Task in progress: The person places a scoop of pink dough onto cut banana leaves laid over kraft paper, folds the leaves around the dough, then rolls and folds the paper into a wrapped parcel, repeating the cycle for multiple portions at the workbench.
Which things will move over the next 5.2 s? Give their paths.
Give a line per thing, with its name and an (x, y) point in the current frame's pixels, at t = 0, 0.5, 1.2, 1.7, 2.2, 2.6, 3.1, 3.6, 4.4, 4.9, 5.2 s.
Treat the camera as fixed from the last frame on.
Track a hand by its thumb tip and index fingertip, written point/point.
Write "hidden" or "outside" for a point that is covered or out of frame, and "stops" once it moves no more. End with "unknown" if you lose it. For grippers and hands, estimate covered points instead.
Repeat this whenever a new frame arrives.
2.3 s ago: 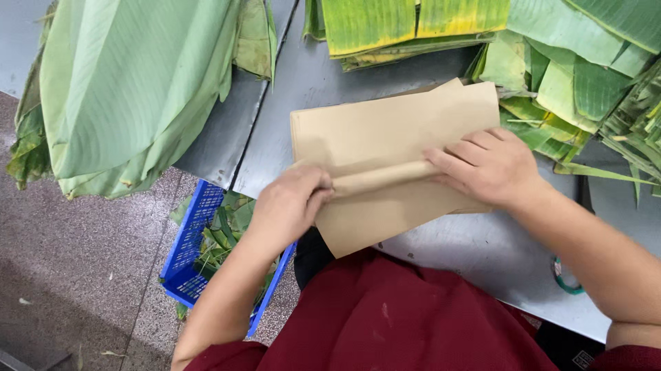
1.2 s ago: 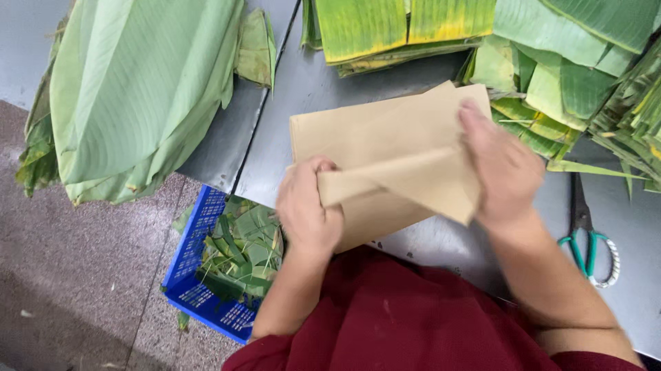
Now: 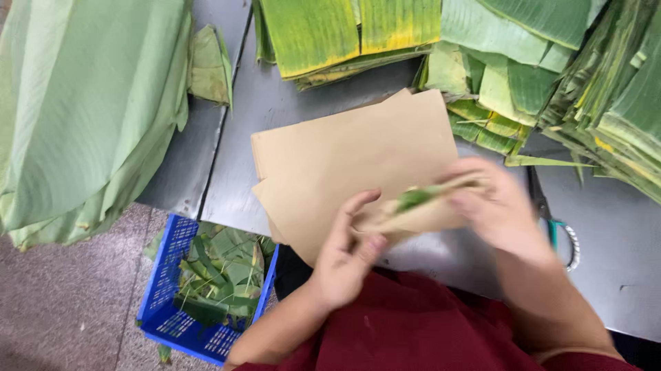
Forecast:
kraft paper wrapping sheet: (356, 165) (356, 166) (358, 169) (381, 123) stops
small green banana leaf pieces: hidden hidden hidden hidden (501, 18) (285, 149) (296, 189) (291, 194) (228, 220) (248, 209) (248, 209)
yellow-edged green banana leaf: (400, 25) (400, 25) (400, 25) (400, 25) (400, 25) (400, 25) (401, 14) (339, 100) (334, 179) (361, 191) (373, 187)
pink dough scoop: hidden hidden hidden hidden hidden hidden hidden (323, 75) (318, 186) (349, 206) (349, 206)
left hand: (377, 237)/(372, 202) (361, 239)/(369, 205) (383, 270)/(383, 263) (262, 220)/(243, 176) (346, 240)/(334, 202) (280, 191)/(282, 168) (316, 237)/(313, 195) (327, 236)/(322, 219) (318, 237)/(307, 224) (312, 244)/(310, 224) (320, 242)/(312, 217)

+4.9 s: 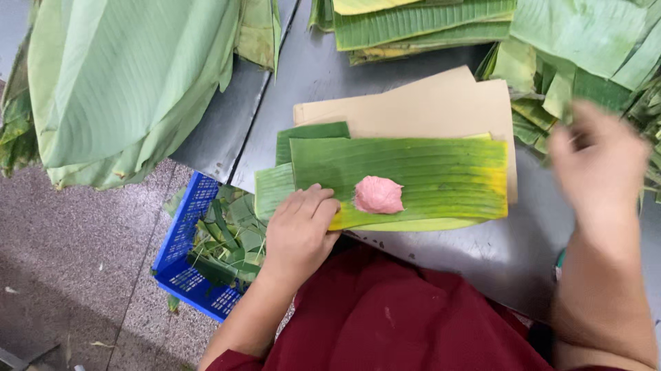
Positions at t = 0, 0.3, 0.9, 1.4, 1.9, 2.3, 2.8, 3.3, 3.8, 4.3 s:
kraft paper wrapping sheet: (429, 113) (429, 113) (429, 113) (392, 187) (388, 195) (381, 169) (383, 132) (381, 156) (370, 139) (394, 216)
yellow-edged green banana leaf: (401, 180) (414, 178) (399, 172) (456, 162) (442, 157) (451, 140) hidden hidden hidden (425, 191)
left hand: (334, 225)/(335, 205) (341, 224)/(337, 198) (341, 224)/(345, 210) (374, 197)/(366, 166) (328, 208)/(326, 201) (319, 184)/(322, 173) (328, 154)/(321, 138) (320, 197)/(324, 174) (300, 153)/(300, 129) (321, 192)/(330, 189)
right hand: (559, 125)/(580, 100) (327, 223)/(323, 183) (428, 225)/(426, 179) (406, 205)/(401, 179) (434, 200)/(426, 184) (434, 174)/(432, 155) (430, 135)/(433, 100) (421, 156)/(423, 121) (417, 137)/(414, 102) (446, 186)/(456, 144)

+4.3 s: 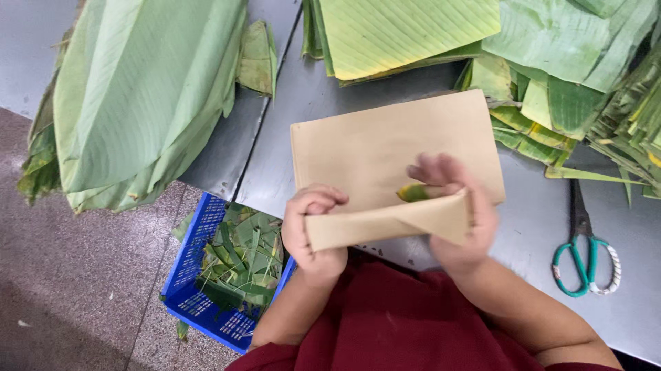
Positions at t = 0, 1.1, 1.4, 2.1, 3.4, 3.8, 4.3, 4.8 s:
kraft paper wrapping sheet: (390, 222) (643, 144) hidden hidden hidden hidden hidden hidden
large dark green banana leaf piece: hidden hidden hidden hidden (351, 140) (337, 141) (244, 126) (342, 160)
rectangular dark green banana leaf piece: hidden hidden hidden hidden hidden (427, 151) (449, 136) (445, 140)
small triangular banana leaf scrap: hidden hidden hidden hidden (424, 233) (413, 229) (366, 165) (366, 165)
left hand: (319, 203)/(328, 200) (391, 221)/(390, 171) (357, 233)/(354, 186) (377, 227)/(364, 179) (367, 188)/(364, 166) (344, 189)/(332, 162) (263, 178)/(256, 171) (326, 214)/(348, 186)
right hand: (438, 191)/(444, 151) (614, 233)/(653, 193) unknown

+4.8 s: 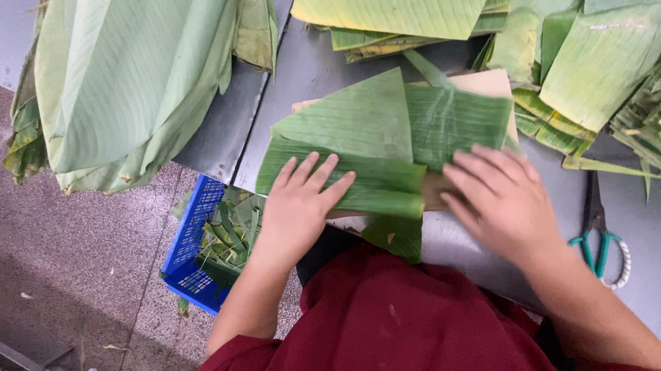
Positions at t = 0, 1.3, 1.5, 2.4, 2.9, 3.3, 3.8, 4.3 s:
large dark green banana leaf piece: (346, 144) (329, 132) (330, 131) (265, 165) (265, 165) (317, 161) (383, 155) (352, 167)
rectangular dark green banana leaf piece: (456, 126) (436, 114) (449, 136) (481, 140) (481, 140) (481, 140) (496, 149) (493, 147)
broad light green banana leaf: (390, 15) (390, 15) (390, 15) (362, 137) (365, 143) (385, 174) (393, 116) (388, 119)
pink dough scoop: hidden hidden hidden (383, 126) (387, 137) (395, 158) hidden hidden
left hand: (327, 199)/(351, 171) (337, 207)/(355, 180) (342, 218)/(360, 188) (353, 202)/(359, 182) (341, 205)/(335, 192) (318, 201)/(342, 183) (358, 157)/(347, 122) (373, 260)/(395, 216)
right hand: (449, 202)/(454, 181) (424, 154)/(443, 106) (432, 180)/(433, 137) (411, 204)/(390, 177) (438, 203)/(420, 175) (453, 224)/(432, 198) (419, 193)/(414, 167) (420, 208)/(400, 173)

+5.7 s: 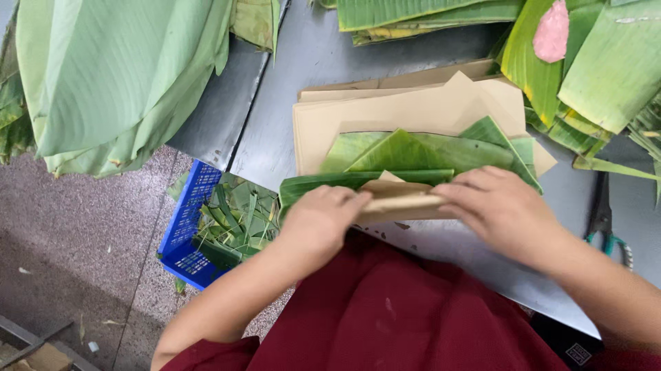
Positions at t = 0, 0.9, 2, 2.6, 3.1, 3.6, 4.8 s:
kraft paper wrapping sheet: (405, 201) (398, 158) (405, 172) (412, 146) (426, 228) (460, 216) hidden
large dark green banana leaf piece: (346, 183) hidden (366, 173) (357, 148) (338, 219) (394, 178) hidden
broad light green banana leaf: (401, 151) (396, 131) hidden hidden hidden hidden hidden
left hand: (351, 215)/(366, 195) (347, 162)/(341, 152) (341, 203)/(348, 183) (335, 129)/(333, 113) (338, 187)/(353, 181) (406, 221)/(394, 160) (386, 219)/(427, 174)
right hand: (449, 211)/(441, 191) (447, 160)/(450, 145) (436, 169)/(430, 139) (448, 141)/(452, 110) (467, 177)/(499, 128) (467, 194)/(560, 117) unknown

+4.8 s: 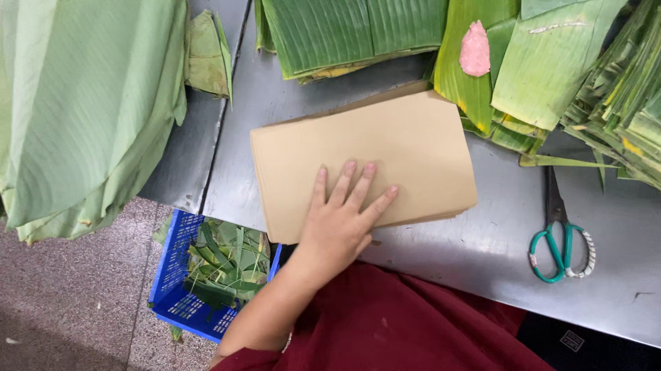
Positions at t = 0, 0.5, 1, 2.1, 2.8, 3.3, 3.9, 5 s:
wide blue-green banana leaf piece: hidden hidden hidden (278, 179) (284, 146) (292, 140) (351, 127) (351, 127)
pale banana leaf piece with a scar: (547, 64) (547, 64) (547, 64) (571, 25) (380, 176) (390, 181) (404, 199) (404, 199)
curved olive green banana leaf piece: hidden hidden hidden hidden hidden hidden (448, 83) (305, 194)
left hand: (366, 236)/(395, 188) (383, 225)/(399, 181) (417, 239)/(402, 174) (235, 220)/(243, 190) (316, 230)/(330, 208) (327, 234)/(338, 217) (331, 243)/(339, 198) (319, 239)/(328, 223)

